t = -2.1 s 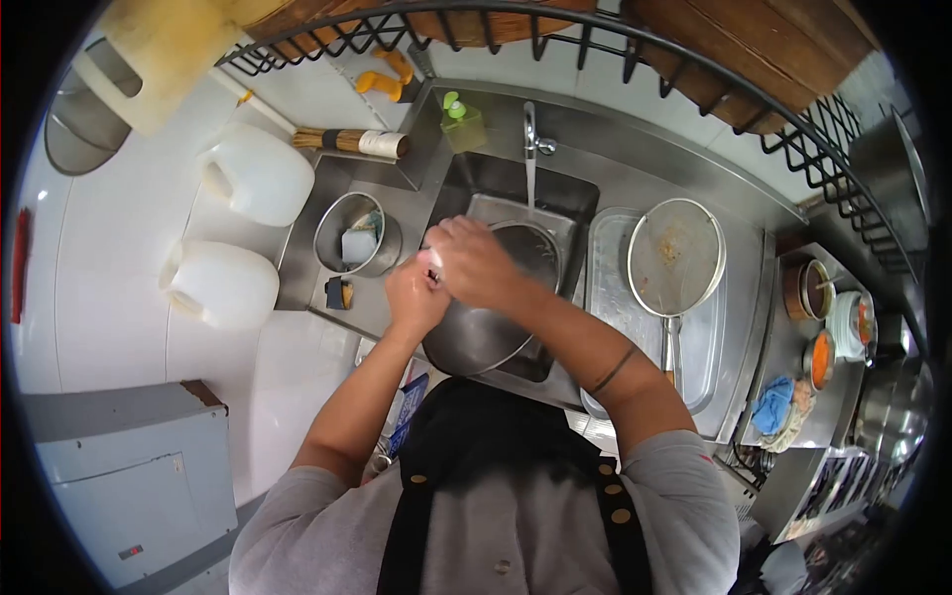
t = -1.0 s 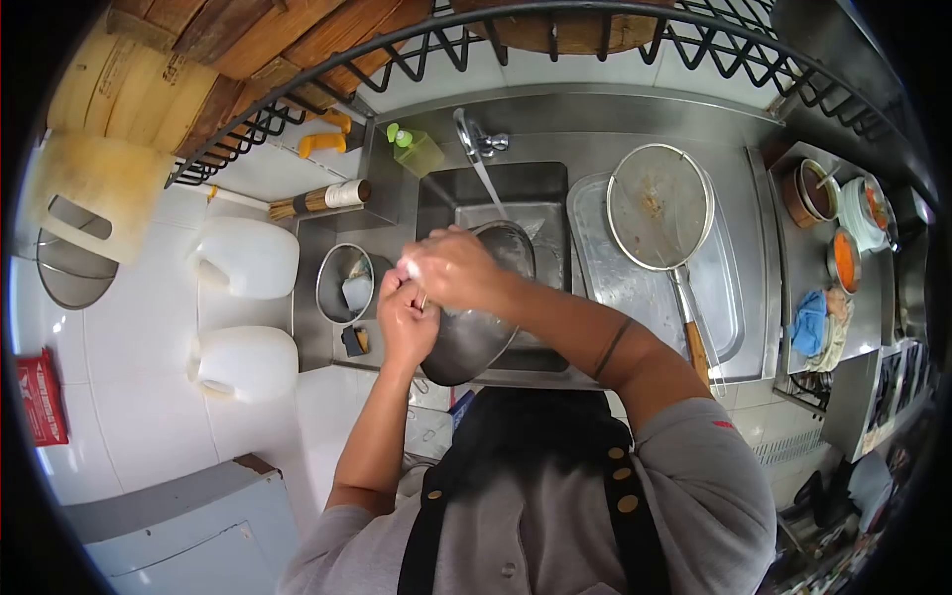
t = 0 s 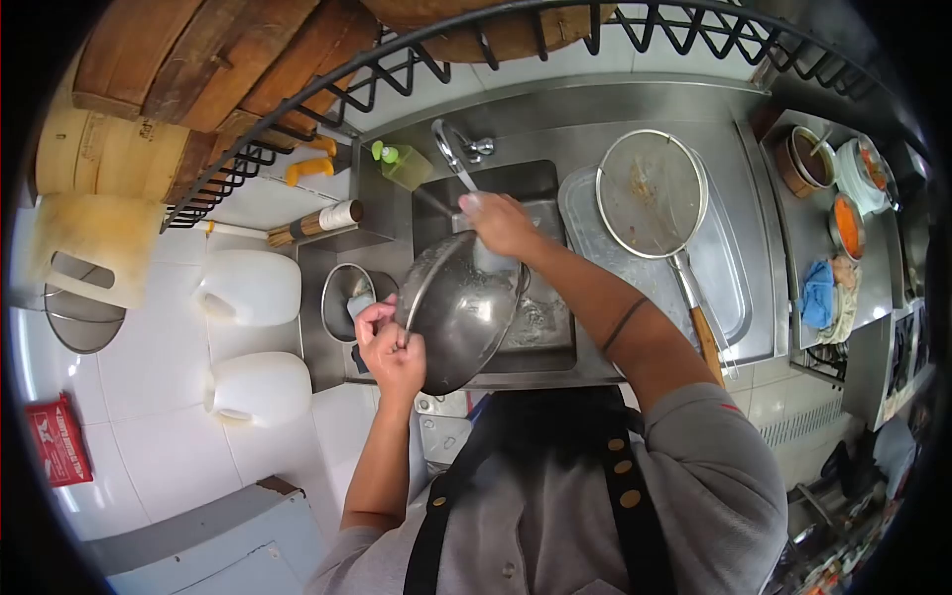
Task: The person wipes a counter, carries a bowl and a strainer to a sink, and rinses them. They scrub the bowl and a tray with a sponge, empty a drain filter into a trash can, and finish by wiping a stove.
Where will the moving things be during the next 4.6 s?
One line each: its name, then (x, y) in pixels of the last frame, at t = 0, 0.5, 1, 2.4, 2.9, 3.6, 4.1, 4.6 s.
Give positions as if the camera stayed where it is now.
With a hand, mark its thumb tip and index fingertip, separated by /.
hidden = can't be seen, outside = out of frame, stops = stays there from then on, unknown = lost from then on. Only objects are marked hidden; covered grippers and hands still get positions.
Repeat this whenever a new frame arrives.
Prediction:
stainless steel mixing bowl: (461, 309) (479, 322) (457, 318) (501, 249) (498, 227) (471, 235) (493, 242) (490, 230)
gray-blue scouring sponge: (492, 254) (434, 269) (504, 243) (341, 299) stops
left hand: (407, 333)/(398, 346) (421, 330)/(418, 334) (408, 350)/(399, 362) (483, 191)/(478, 179) (462, 248)/(456, 233) (405, 235)/(430, 238) (423, 221)/(446, 221) (529, 279)/(536, 238)
right hand: (460, 212)/(464, 220) (427, 268)/(432, 265) (502, 197)/(499, 200) (518, 215)/(511, 218) (555, 198)/(537, 203) (425, 217)/(436, 190) (556, 200)/(547, 208) (572, 222)/(555, 222)

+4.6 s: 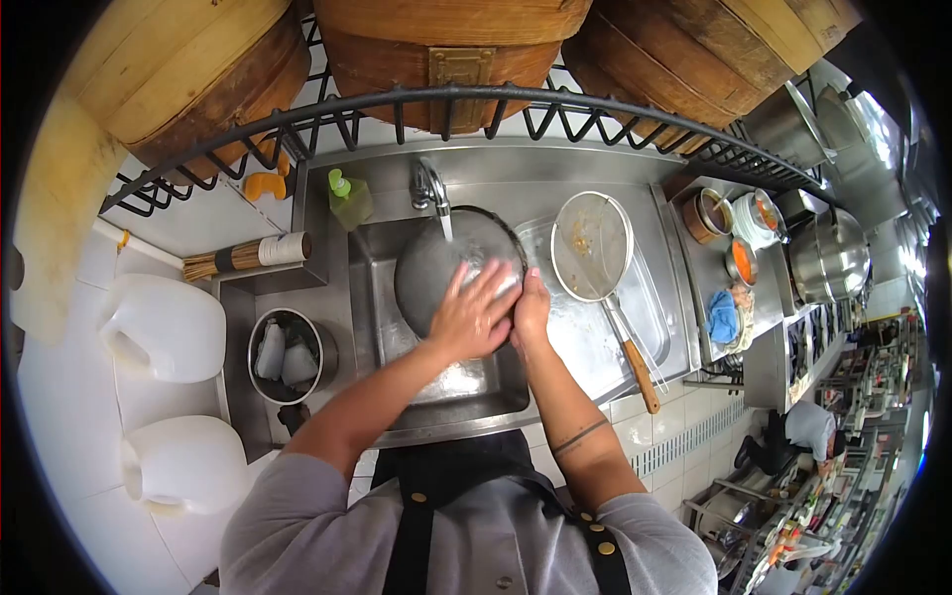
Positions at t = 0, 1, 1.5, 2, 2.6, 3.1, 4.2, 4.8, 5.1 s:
stainless steel mixing bowl: (458, 277) (455, 312) (447, 288) (407, 283) (451, 278) (487, 312) (411, 290) (445, 295) (418, 299)
left hand: (506, 324)/(518, 284) (379, 320)/(388, 275) (378, 318)/(369, 271) (374, 317)/(378, 275) (453, 252)/(445, 220) (412, 265)/(433, 270) (351, 325)/(333, 274) (377, 326)/(356, 271) (335, 333)/(318, 280)
right hand: (535, 270)/(512, 271) (472, 368)/(482, 357) (383, 303)/(378, 307) (405, 244)/(396, 237) (482, 301)/(473, 275) (522, 390)/(506, 380) (442, 290)/(443, 286) (401, 291)/(404, 255) (477, 375)/(463, 359)

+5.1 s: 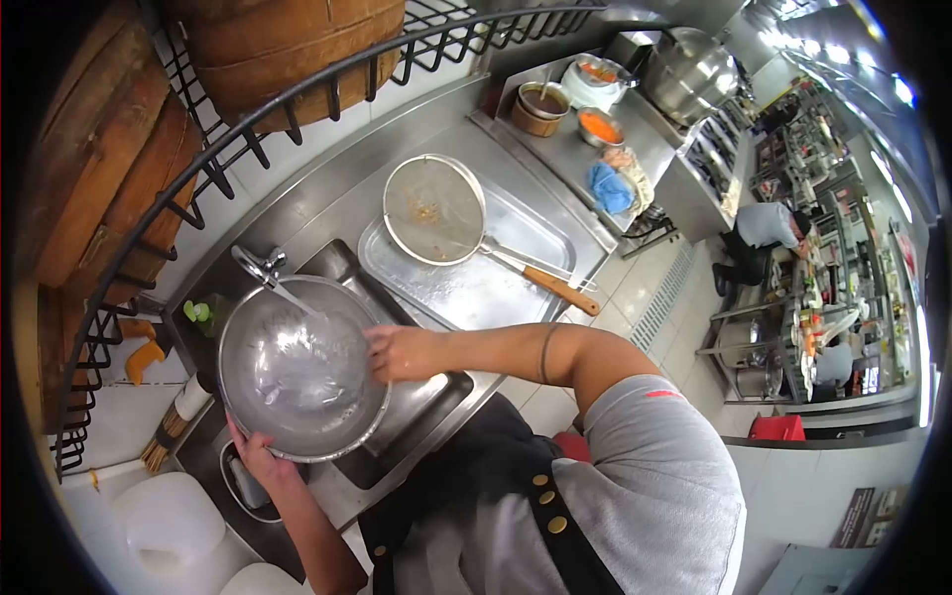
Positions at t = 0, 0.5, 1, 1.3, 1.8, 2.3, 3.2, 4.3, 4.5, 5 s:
stainless steel mixing bowl: (305, 367) (349, 402) (505, 227) (654, 136) stops
large mesh strainer with wire handle: (434, 208) (434, 208) (434, 208) (434, 208) (434, 208) (431, 210) (784, 351) (713, 386) (717, 289) (441, 194)
left hand: (269, 438)/(231, 404) (319, 399)/(331, 384) (423, 327)/(430, 319) (470, 311)/(464, 305) (459, 328)/(453, 323) (455, 331)/(450, 324) (439, 347)/(439, 338) (525, 419)/(516, 409) (517, 418)/(513, 409) (427, 437)/(425, 426)
right hand: (401, 394)/(380, 388) (435, 384)/(425, 377) (650, 243)/(636, 234) (695, 183)/(699, 180) (655, 161)/(658, 155) (545, 284)/(544, 264) (733, 435)/(738, 429) (707, 428)/(708, 420) (698, 392)/(698, 381) (538, 287)/(540, 263)

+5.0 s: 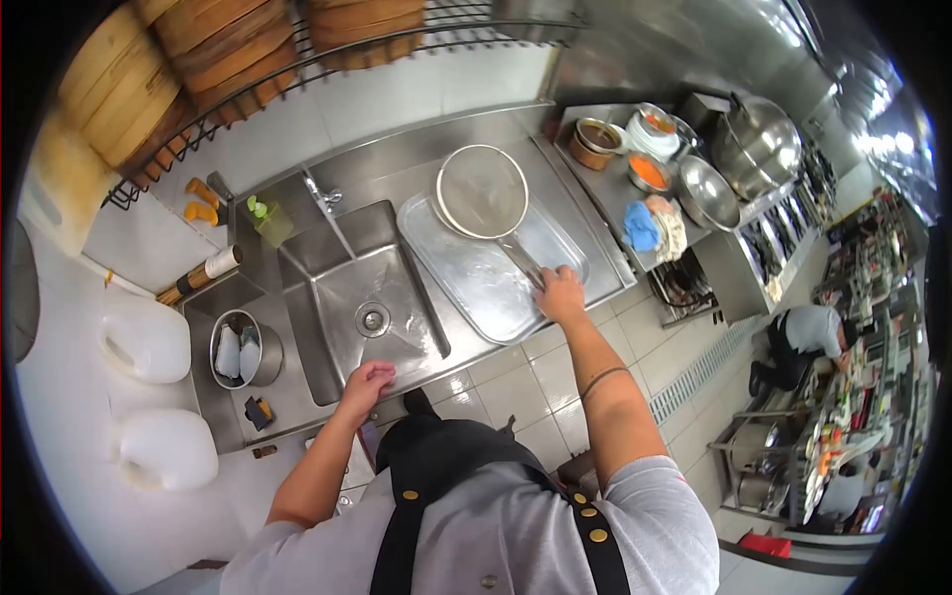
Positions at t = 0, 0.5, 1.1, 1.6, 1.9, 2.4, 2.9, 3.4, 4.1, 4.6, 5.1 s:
gray-blue scouring sponge: (228, 351) (228, 351) (228, 351) (230, 341) (239, 342) (238, 347) (256, 338) (226, 320) (479, 195) (403, 214) (459, 193)
large mesh strainer with wire handle: (483, 190) (383, 249) (342, 291) stops
mesh skimmer with wooden handle: (518, 256) (413, 307) (356, 294) (356, 294) (356, 294) (356, 294) (343, 326) (356, 321) (393, 308) stops
rectangular metal tray: (495, 256) (495, 256) (495, 256) (472, 250) (438, 247) (424, 230) (428, 229) (428, 229) (434, 228) stops
left hand: (388, 376)/(392, 368) (321, 383)/(324, 375) (321, 385)/(325, 377) (231, 345)/(219, 332) (240, 346)/(229, 337) (237, 350)/(217, 336) (268, 346)/(246, 338) (232, 319)/(220, 309) (376, 271)/(360, 270) (386, 275)/(360, 272) (422, 272)/(396, 244)
right hand: (539, 287)/(547, 266) (461, 360)/(467, 341) (396, 327)/(399, 309) (438, 303)/(421, 274) (463, 311)/(429, 304) (468, 278)/(439, 271) (394, 348)/(372, 343) (371, 353)/(350, 334) (473, 202)/(471, 181) (408, 225)/(397, 215) (442, 212)/(450, 186)

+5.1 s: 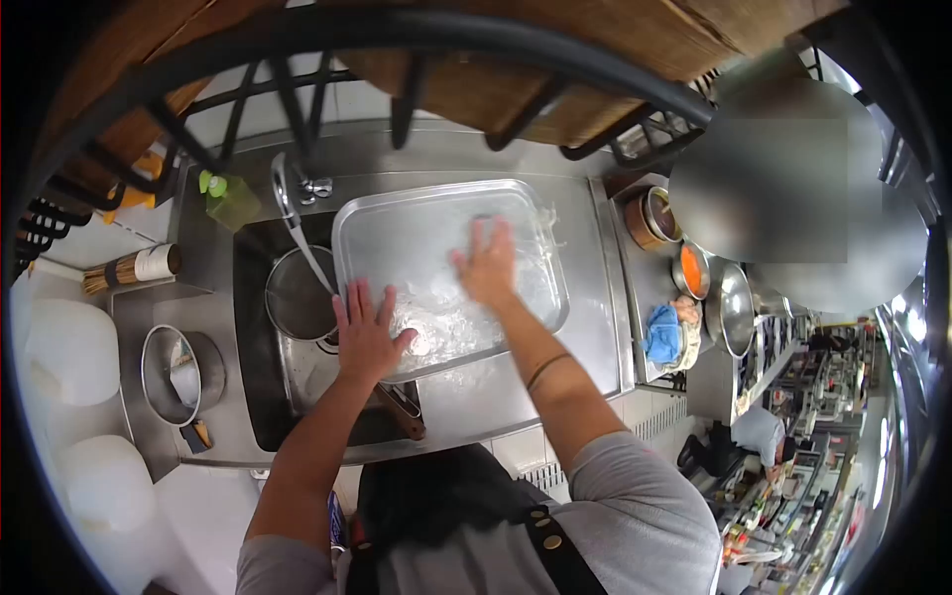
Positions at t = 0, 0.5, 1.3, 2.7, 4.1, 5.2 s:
gray-blue scouring sponge: (485, 232) (453, 295) (438, 294) (477, 312) (408, 206) (369, 295)
left hand: (413, 333)/(388, 286) (414, 327)/(394, 283) (361, 301)/(344, 283) (379, 302)/(356, 278) (348, 309)/(329, 281) (336, 301)/(326, 284)
right hand: (457, 253)/(479, 220) (443, 327)/(438, 296) (446, 313)/(431, 304) (481, 327)/(472, 319) (385, 227)/(402, 195) (380, 321)/(361, 305)

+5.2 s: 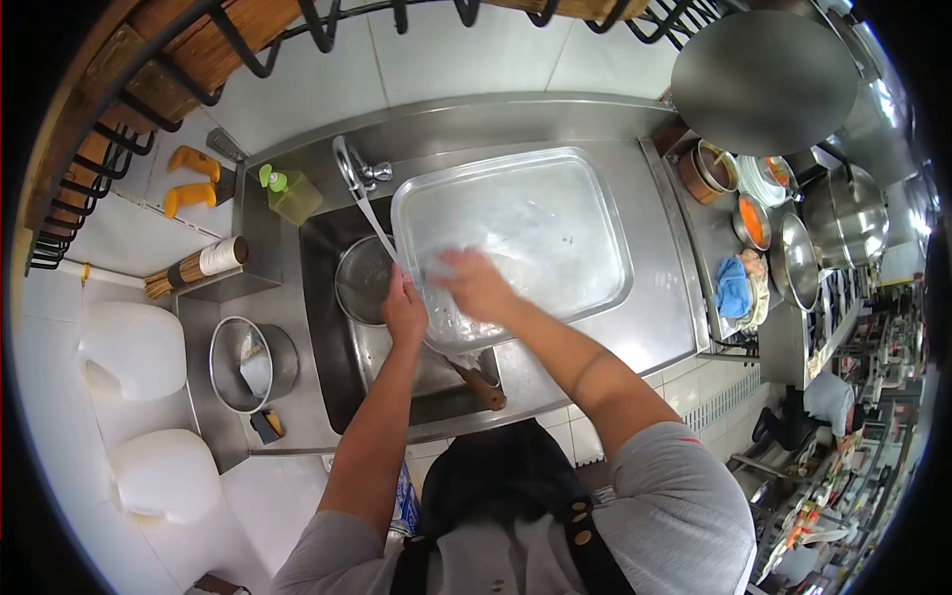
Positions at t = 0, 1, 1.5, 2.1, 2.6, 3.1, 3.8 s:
gray-blue scouring sponge: (440, 268) (533, 233) (484, 309) (490, 191) (527, 275) (630, 292) (702, 270)
rectangular metal tray: (510, 245) (496, 261) (491, 256) (492, 264) (497, 262) (528, 275) (574, 264)
left hand: (407, 277)/(396, 263) (406, 301)/(393, 282) (398, 290)/(390, 279) (403, 321)/(386, 304) (400, 316)/(387, 305) (421, 344)/(419, 322) (450, 380)/(457, 363)
right hand: (453, 292)/(433, 278) (534, 254)/(525, 230) (495, 330)/(475, 318) (475, 208)/(481, 180) (528, 297)/(524, 266) (627, 314)/(636, 284) (692, 280)/(708, 256)

